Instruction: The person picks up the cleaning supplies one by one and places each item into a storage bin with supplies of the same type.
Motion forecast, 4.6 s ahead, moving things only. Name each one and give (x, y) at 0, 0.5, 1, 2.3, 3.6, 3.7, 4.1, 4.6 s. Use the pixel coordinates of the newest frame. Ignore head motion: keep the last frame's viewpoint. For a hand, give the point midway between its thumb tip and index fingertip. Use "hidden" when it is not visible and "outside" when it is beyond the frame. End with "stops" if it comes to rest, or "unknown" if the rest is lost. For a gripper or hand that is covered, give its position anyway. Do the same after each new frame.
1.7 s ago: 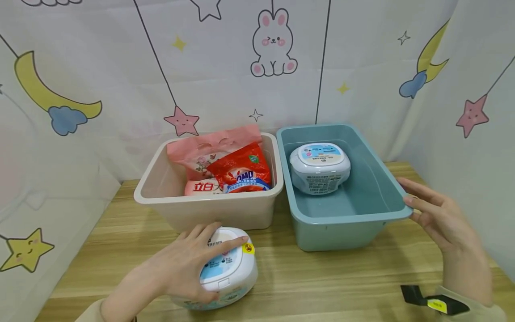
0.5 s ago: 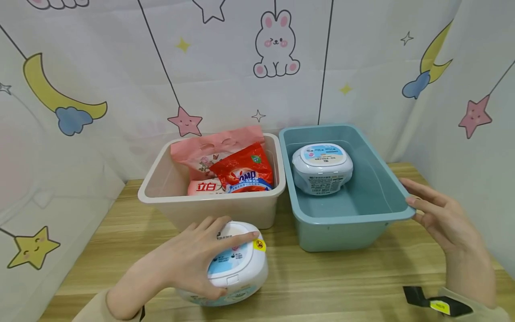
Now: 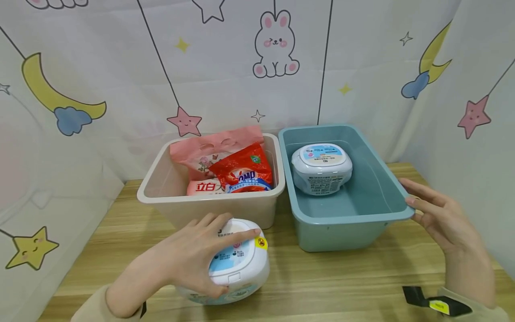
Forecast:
white laundry pod tub with yellow sticker: (225, 262) (230, 257) (236, 250) (249, 212) (296, 179) (299, 175) (314, 166) (335, 163)
left hand: (240, 258) (245, 254) (251, 249) (266, 203) (313, 171) (316, 166) (332, 156) (354, 156)

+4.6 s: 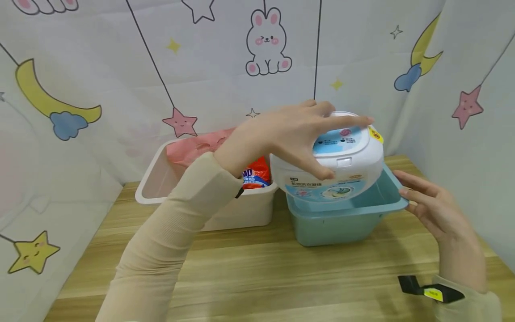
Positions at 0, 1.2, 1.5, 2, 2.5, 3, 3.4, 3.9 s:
white laundry pod tub with yellow sticker: (327, 158) (341, 175) (342, 177) (340, 180) (341, 181) (340, 184) (337, 187) (338, 190)
left hand: (345, 150) (359, 166) (359, 169) (357, 176) (360, 176) (360, 180) (357, 185) (357, 189)

